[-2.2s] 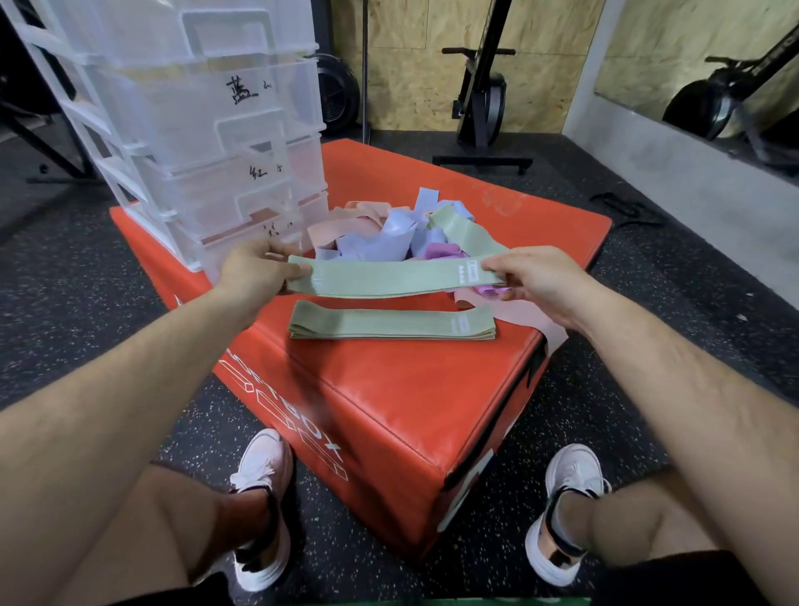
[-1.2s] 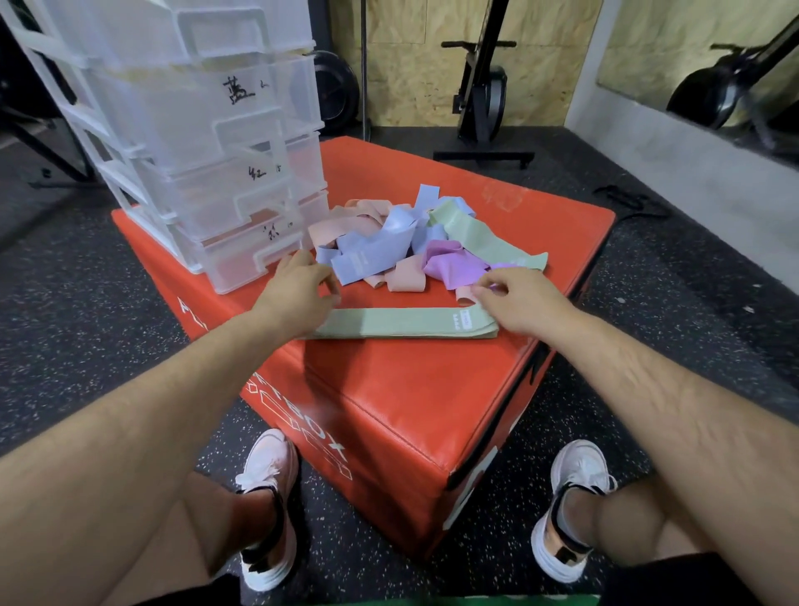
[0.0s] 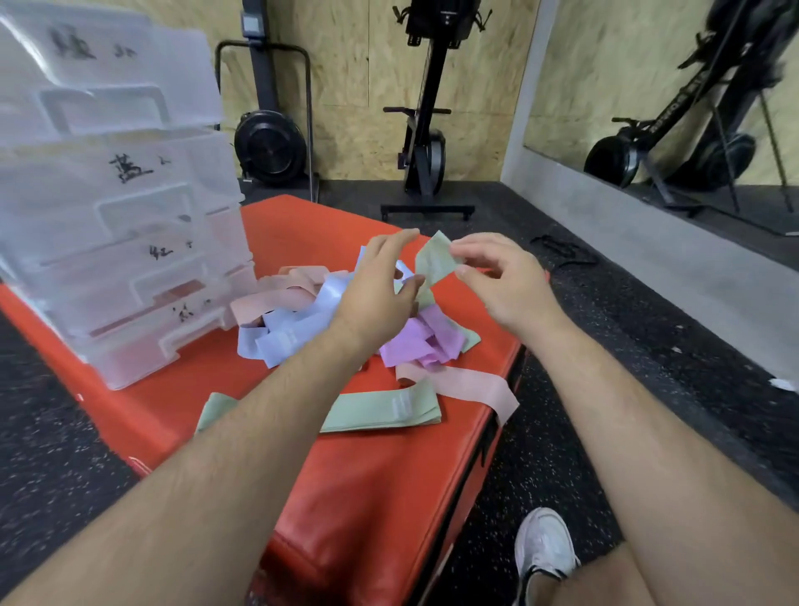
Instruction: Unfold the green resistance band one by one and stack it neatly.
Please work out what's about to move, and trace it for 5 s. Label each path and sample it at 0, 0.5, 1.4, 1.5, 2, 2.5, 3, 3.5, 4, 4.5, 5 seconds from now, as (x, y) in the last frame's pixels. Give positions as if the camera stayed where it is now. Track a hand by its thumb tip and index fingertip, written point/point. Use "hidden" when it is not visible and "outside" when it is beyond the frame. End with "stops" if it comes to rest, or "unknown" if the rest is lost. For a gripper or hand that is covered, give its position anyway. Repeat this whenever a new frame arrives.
green resistance band: (429, 272) (334, 298) (225, 313) (235, 308) (269, 383) (289, 464) (288, 476) (296, 407) stops
green resistance band: hidden hidden hidden hidden (416, 297) (416, 297) (416, 297) (416, 297) (424, 298) (482, 278) (408, 309)
purple resistance band: (422, 339) (422, 339) (422, 339) (422, 339) (422, 339) (422, 339) (422, 339) (422, 339) (442, 325) (422, 328) (395, 353)
left hand: (417, 274)/(416, 232) (340, 278)/(338, 281) (174, 277)/(172, 286) (170, 276)/(170, 285) (202, 348)/(180, 353) (231, 408)/(207, 403) (229, 413)/(208, 412) (373, 334)/(370, 329) (453, 345)/(449, 343) (444, 341)/(431, 356) (405, 267)/(402, 288)
right hand: (463, 268)/(452, 252) (361, 295)/(365, 260) (361, 323)/(362, 327) (373, 314)/(377, 318) (427, 350)/(425, 322) (433, 402)/(426, 395) (425, 406)/(425, 407) (469, 336)/(460, 324) (478, 341)/(470, 345) (534, 254)/(523, 255) (404, 294)/(394, 295)

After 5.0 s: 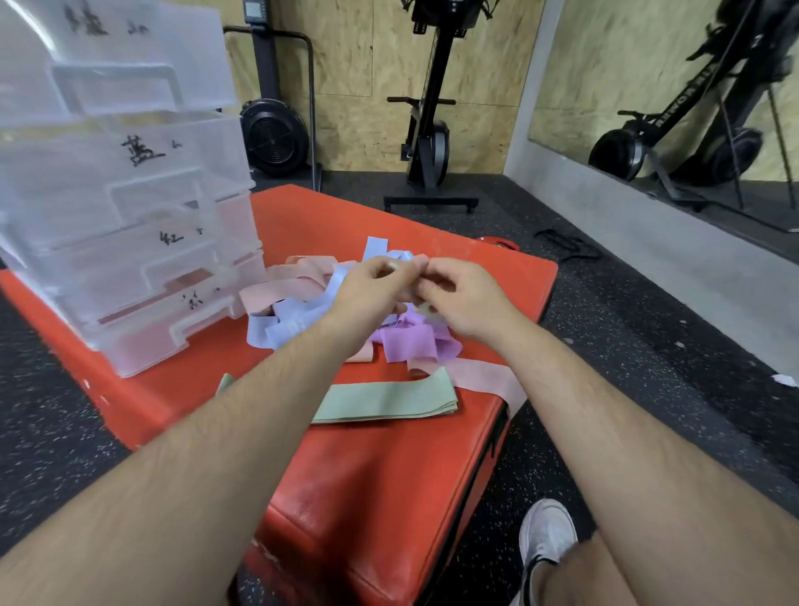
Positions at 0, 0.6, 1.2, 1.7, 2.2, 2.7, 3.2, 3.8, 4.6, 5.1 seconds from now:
green resistance band: (421, 300) (347, 302) (330, 308) (343, 381) (342, 390) (347, 394) hidden hidden hidden hidden
stack of green resistance bands: (347, 405) (347, 405) (347, 405) (347, 405) (347, 405) (337, 421) (366, 414) (415, 414) (330, 421) (315, 424)
left hand: (420, 257)/(416, 277) (318, 292)/(334, 284) (227, 296)/(236, 285) (226, 379)/(224, 366) (230, 387)/(227, 380) (280, 391)/(283, 383) (358, 424)/(361, 407) (414, 423)/(412, 408) (298, 406)/(294, 381) (293, 387)/(296, 378)
right hand: (419, 284)/(408, 285) (348, 304)/(340, 298) (423, 320)/(417, 318) (439, 363)/(439, 351) (434, 386)/(443, 371) (439, 380)/(456, 374) (424, 389)/(432, 388) (480, 378)/(480, 377) (313, 385)/(320, 375) (309, 386)/(309, 388)

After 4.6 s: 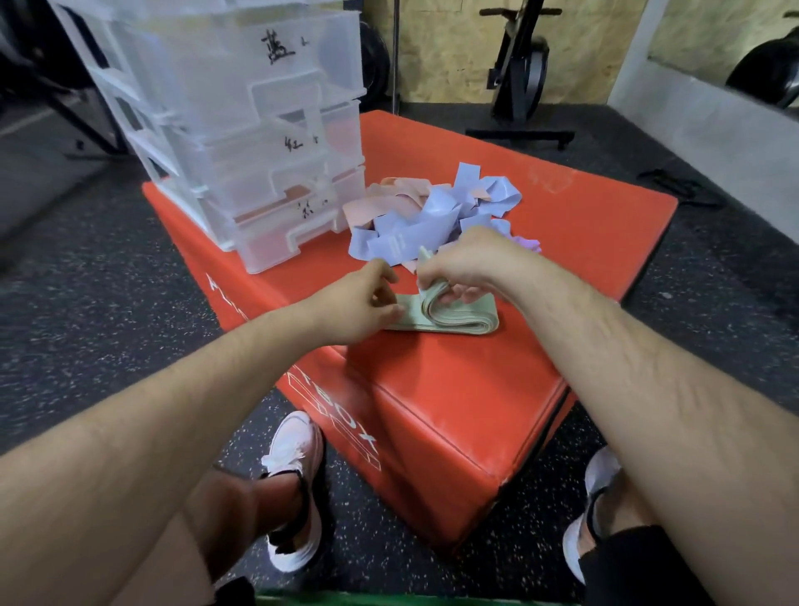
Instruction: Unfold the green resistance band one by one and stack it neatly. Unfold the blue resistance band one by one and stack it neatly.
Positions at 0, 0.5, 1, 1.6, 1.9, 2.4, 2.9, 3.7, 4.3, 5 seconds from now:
stack of green resistance bands: (443, 315) (431, 317) (431, 308) (395, 267) (336, 244) (308, 246) (309, 243) (290, 256) stops
blue resistance band: (418, 229) (418, 229) (418, 229) (418, 229) (418, 229) (418, 229) (418, 229) (418, 229) (418, 229) (460, 200)
pink resistance band: (588, 313) (588, 313) (588, 313) (588, 313) (588, 313) (588, 313) (588, 313) (588, 313) (568, 301) (552, 223)
purple resistance band: (527, 245) (527, 245) (527, 245) (527, 245) (527, 245) (527, 245) (527, 245) (525, 256) (560, 236) (533, 226)
left hand: (402, 308)/(398, 287) (399, 290)/(400, 284) (394, 305)/(393, 287) (390, 274)/(398, 256) (325, 260)/(317, 230) (292, 253)/(287, 240) (296, 271)/(294, 263) (499, 280)/(499, 251) (526, 272)/(521, 270) (432, 242)/(421, 220)
right hand: (422, 286)/(427, 280) (417, 288)/(415, 292) (454, 303)/(462, 302) (420, 243)/(418, 236) (362, 216)/(372, 202) (326, 240)/(324, 233) (326, 263)/(315, 246) (543, 280)/(536, 252) (571, 280)/(580, 280) (505, 239)/(490, 222)

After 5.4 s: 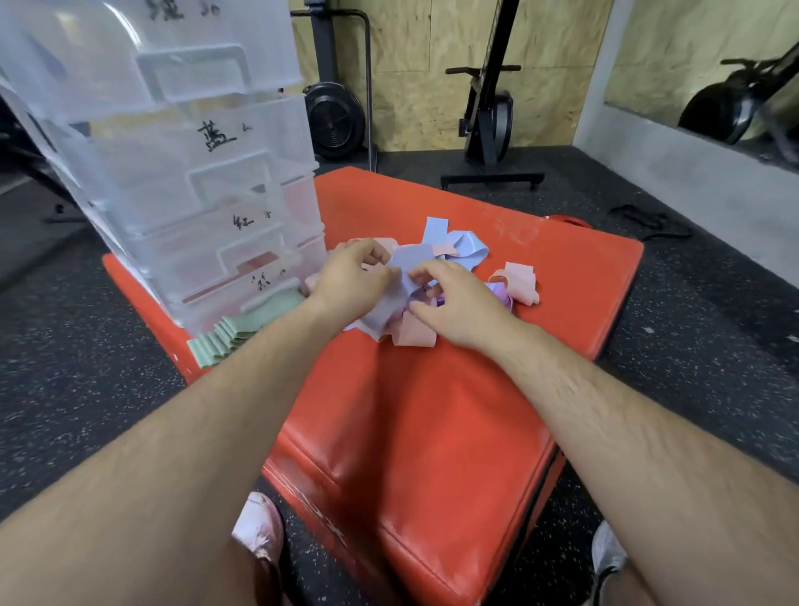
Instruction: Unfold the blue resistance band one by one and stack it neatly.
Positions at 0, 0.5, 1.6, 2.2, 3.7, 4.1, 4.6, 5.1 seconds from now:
blue resistance band: (397, 285) (389, 268) (355, 331) (323, 308) (414, 380) (419, 385) (432, 386) (432, 386)
left hand: (391, 266)/(386, 266) (387, 307)/(374, 279) (326, 307)/(341, 290) (237, 273)/(239, 253) (313, 379)/(306, 360) (322, 381)/(322, 383) (419, 305)/(425, 313) (451, 307)/(457, 309)
right hand: (414, 304)/(409, 278) (415, 252)/(418, 242) (346, 308)/(328, 281) (380, 333)/(400, 324) (538, 378)/(526, 356) (532, 394)/(526, 389) (501, 311)/(485, 317) (492, 308)/(477, 304)

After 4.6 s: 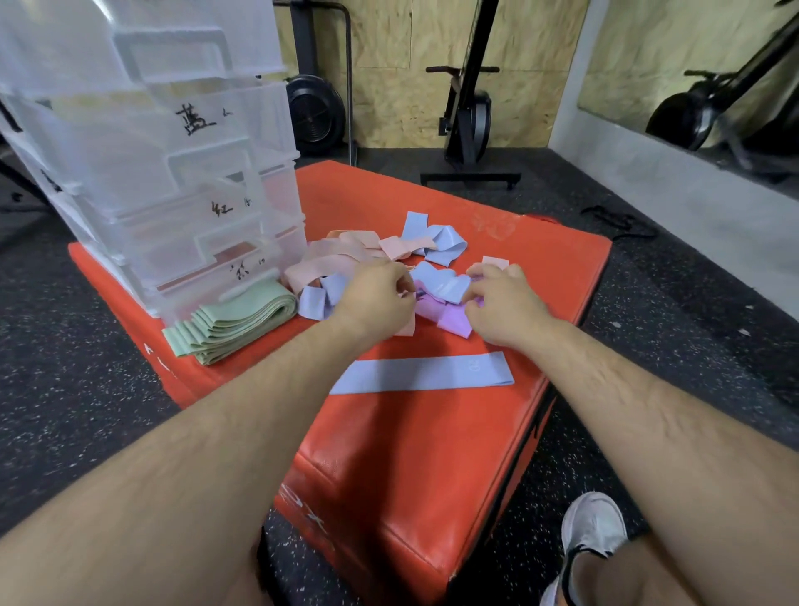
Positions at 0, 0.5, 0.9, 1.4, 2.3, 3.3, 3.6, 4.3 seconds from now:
blue resistance band: (441, 282) (444, 279) (429, 265) (377, 272) (354, 269) (400, 365) (400, 365) (397, 373)
left hand: (400, 294)/(405, 301) (430, 296)/(436, 299) (423, 262)/(421, 285) (356, 258)/(363, 276) (278, 244)/(278, 257) (307, 363)/(292, 363) (308, 365)/(289, 356) (318, 317)/(318, 306)
right hand: (478, 301)/(463, 307) (469, 298)/(456, 295) (446, 265)/(430, 270) (404, 272)/(387, 250) (389, 284)/(401, 286) (497, 367)/(497, 354) (495, 366)/(495, 362) (402, 314)/(395, 322)

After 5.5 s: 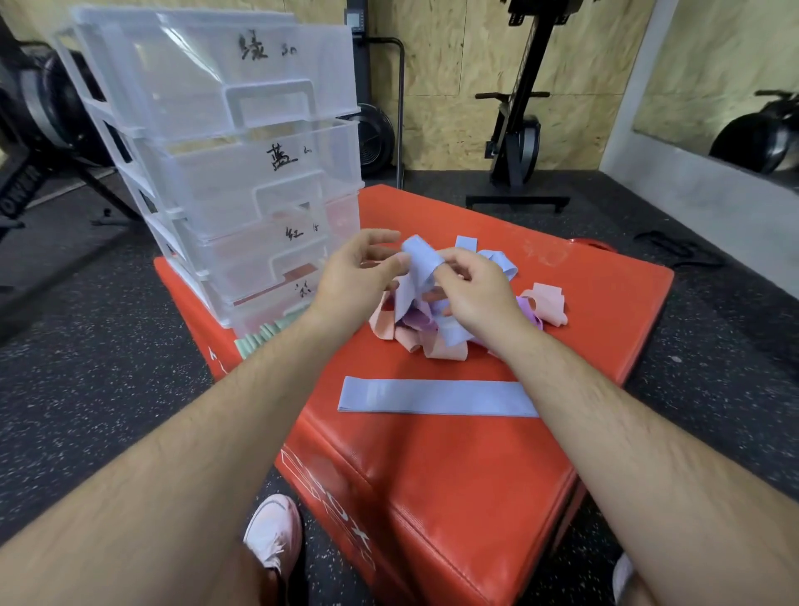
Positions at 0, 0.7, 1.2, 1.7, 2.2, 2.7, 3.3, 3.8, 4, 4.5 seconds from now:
blue resistance band: (421, 269) (426, 267) (407, 290) (389, 322) (332, 282) (334, 243) (347, 275) (358, 279) (361, 270) (372, 313)
purple resistance band: (418, 317) (455, 329) (439, 334) (429, 345) (409, 347) (378, 297) (398, 317) (417, 330) (457, 320) (445, 351)
left hand: (404, 258)/(402, 241) (432, 253)/(428, 239) (406, 243)/(405, 252) (395, 285)/(388, 276) (281, 236)/(282, 235) (253, 238)/(254, 240) (247, 233)/(247, 233) (252, 238)/(253, 238) (260, 239)/(259, 241) (312, 278)/(328, 262)
right hand: (439, 266)/(422, 264) (456, 272)/(427, 241) (425, 257)/(420, 253) (396, 297)/(386, 286) (373, 313)/(386, 312) (409, 248)/(397, 243) (430, 276)/(450, 291) (439, 275)/(449, 285) (459, 257)/(460, 260) (430, 286)/(431, 282)

